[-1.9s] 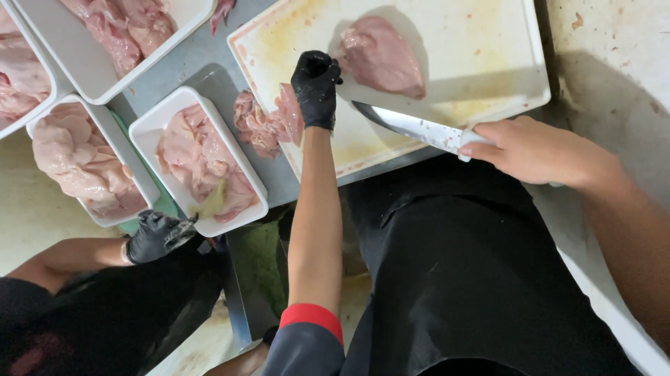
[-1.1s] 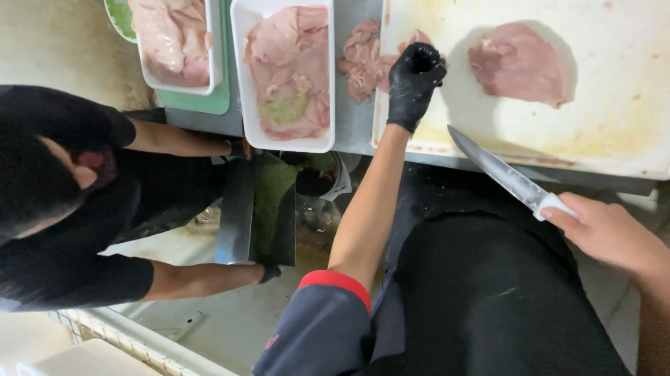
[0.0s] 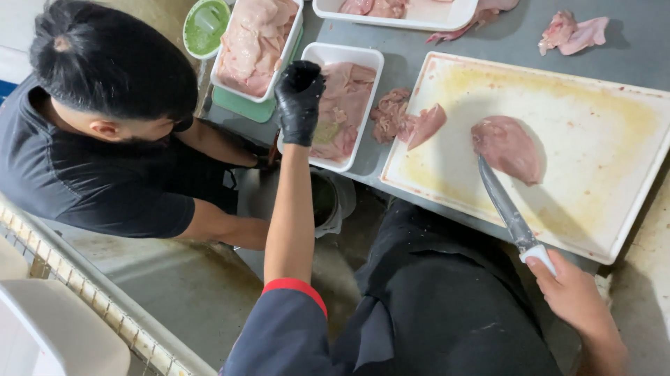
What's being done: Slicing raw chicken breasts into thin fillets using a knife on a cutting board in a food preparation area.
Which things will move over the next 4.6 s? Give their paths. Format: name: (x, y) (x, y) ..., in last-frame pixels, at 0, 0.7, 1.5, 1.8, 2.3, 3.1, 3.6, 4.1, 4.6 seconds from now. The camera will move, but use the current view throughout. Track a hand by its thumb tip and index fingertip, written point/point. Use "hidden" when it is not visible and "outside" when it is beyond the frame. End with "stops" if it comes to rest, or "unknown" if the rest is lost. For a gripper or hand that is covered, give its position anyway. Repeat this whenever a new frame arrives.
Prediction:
white-handled knife: (515, 225) (497, 221) (496, 235) (484, 225) (470, 203) (458, 191) (457, 202) (459, 219) (493, 241)
small chicken tender: (426, 126) (426, 126) (459, 138) (448, 145) (450, 144) (452, 140) (454, 146) (452, 150) (453, 161)
left hand: (322, 78)/(317, 72) (373, 96)/(379, 88) (454, 151)/(459, 131) (432, 165)/(437, 163) (447, 162)/(450, 136) (455, 159)/(450, 131) (452, 159)/(449, 133) (443, 155)/(459, 132) (447, 160)/(452, 153)
right hand: (532, 259)/(544, 282) (510, 250)/(517, 270) (501, 264)/(504, 281) (489, 251)/(492, 267) (475, 229)/(479, 246) (458, 212)/(454, 221) (461, 227)/(458, 235) (467, 247)/(478, 258) (494, 274)/(498, 285)

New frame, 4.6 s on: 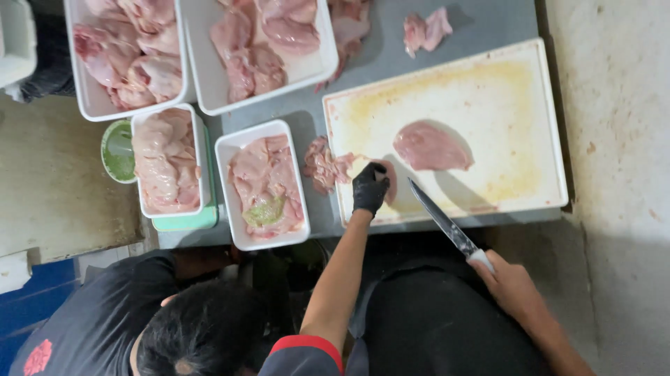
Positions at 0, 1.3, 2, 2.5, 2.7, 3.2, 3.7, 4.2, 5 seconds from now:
white-handled knife: (456, 236) (487, 223) (475, 194) (468, 221) (454, 213) (445, 238) (426, 288) (447, 210) (490, 233)
large chicken breast: (431, 147) (448, 169) (463, 174) (468, 181) (465, 182) (467, 188) (453, 190) stops
small chicken tender: (387, 180) (365, 147) stops
thin chicken fillet: hidden hidden hidden hidden hidden hidden hidden (397, 165) (358, 132)
left hand: (383, 180)/(383, 172) (445, 186)/(462, 165) (456, 194)/(474, 171) (454, 199)/(477, 178) (455, 201)/(477, 179) (460, 210)/(477, 182) (439, 169)/(450, 153) (396, 148)/(390, 141) (432, 186)/(442, 162)
right hand: (473, 267)/(482, 273) (503, 250)/(499, 262) (479, 219)/(472, 226) (474, 244)/(475, 256) (460, 228)/(463, 227) (451, 258)/(450, 271) (442, 306)/(442, 316) (453, 233)/(458, 251) (490, 265)/(480, 274)

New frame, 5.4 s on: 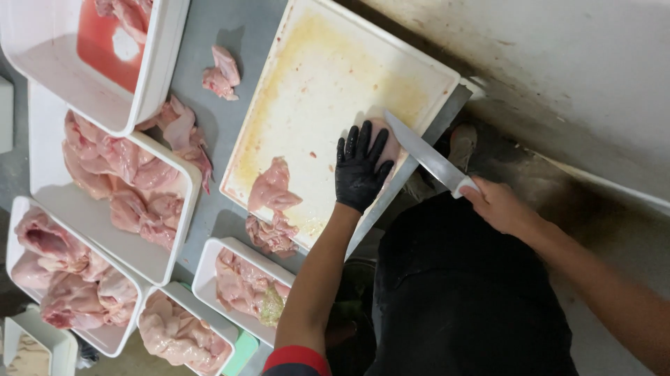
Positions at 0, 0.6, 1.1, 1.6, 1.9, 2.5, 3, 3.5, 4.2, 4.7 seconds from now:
white-handled knife: (438, 166) (422, 175) (405, 169) (402, 174) (404, 180) (399, 187) (403, 210) (415, 235) (383, 212) (412, 208)
large chicken breast: (381, 146) (382, 149) (380, 142) (375, 141) (376, 140) (368, 142) (370, 145) (367, 148) (360, 166) (360, 166)
thin chicken fillet: hidden hidden hidden hidden hidden hidden hidden hidden (293, 192) (245, 191)
left hand: (392, 162)/(386, 131) (395, 167)/(389, 134) (392, 162)/(385, 130) (394, 163)/(384, 128) (398, 162)/(388, 127) (396, 165)/(383, 127) (396, 160)/(382, 125) (348, 142)/(338, 133) (288, 183)/(284, 178) (307, 154)/(297, 146)
right hand: (459, 187)/(472, 204) (447, 192)/(458, 203) (421, 185)/(435, 193) (414, 187)/(428, 187) (422, 195)/(435, 191) (410, 201)/(424, 195) (423, 227)/(433, 232) (443, 247)/(464, 255) (408, 233)/(428, 241) (447, 230)/(464, 239)

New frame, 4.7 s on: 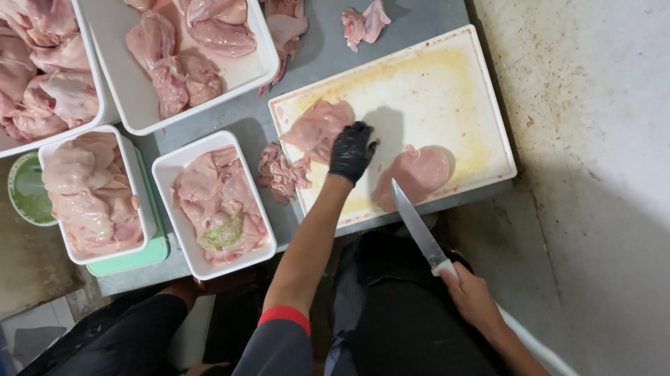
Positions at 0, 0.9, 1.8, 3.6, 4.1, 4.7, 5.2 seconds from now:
white-handled knife: (423, 238) (424, 216) hidden (445, 181) (517, 189) (505, 192) (457, 203)
large chicken breast: (417, 175) (417, 175) (417, 175) (417, 175) (411, 172) (445, 150) (450, 146)
thin chicken fillet: (327, 125) (314, 117) stops
left hand: (370, 140)/(367, 127) (353, 231)/(353, 223) (313, 275)/(307, 271) (319, 276)/(317, 280) (421, 164)/(445, 139) (425, 152)/(415, 138) (428, 153)/(437, 123)
right hand: (442, 270)/(446, 285) (446, 238)/(460, 252) unknown

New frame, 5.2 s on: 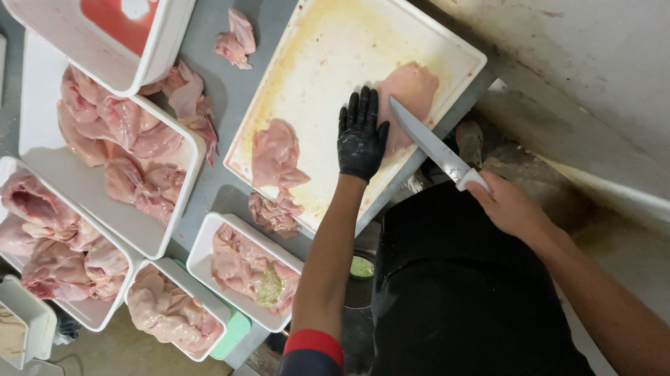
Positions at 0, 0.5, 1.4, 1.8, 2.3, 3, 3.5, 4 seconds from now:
white-handled knife: (442, 155) (403, 126) (419, 167) (415, 171) (406, 178) (401, 183) (405, 215) (499, 117)
large chicken breast: (403, 102) (405, 103) (403, 112) (402, 112) (399, 118) (400, 117) (394, 124) (408, 118)
thin chicken fillet: hidden hidden hidden hidden hidden hidden (328, 139) (276, 156)
left hand: (386, 125)/(373, 95) (390, 132)/(367, 104) (394, 134)/(364, 110) (394, 136)/(363, 111) (391, 136)/(361, 112) (391, 134)/(362, 110) (324, 130)/(303, 114) (403, 130)/(370, 96)
right hand: (470, 183)/(477, 196) (426, 158)/(434, 173) (438, 192)/(451, 203) (428, 191)/(439, 202) (416, 188)/(423, 196) (410, 194)/(419, 200) (436, 222)/(452, 232) (520, 158)/(522, 162)

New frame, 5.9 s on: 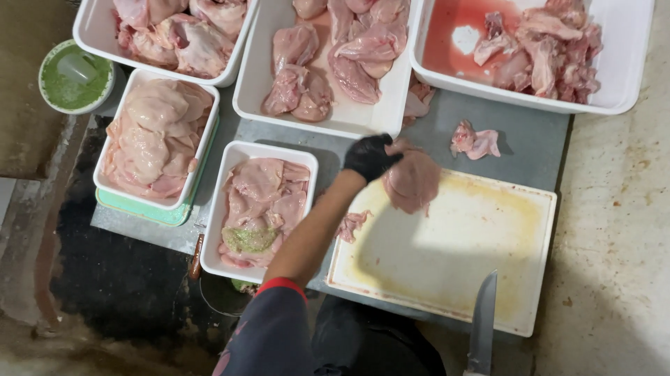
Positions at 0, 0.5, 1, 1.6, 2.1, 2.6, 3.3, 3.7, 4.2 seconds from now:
white-handled knife: hidden hidden (461, 354) (481, 340) (482, 324) (471, 313) (460, 316) (488, 349) outside
thick chicken breast piece: hidden hidden (402, 75) (476, 283) (468, 272) (459, 275) (432, 275) (436, 279) (445, 283)

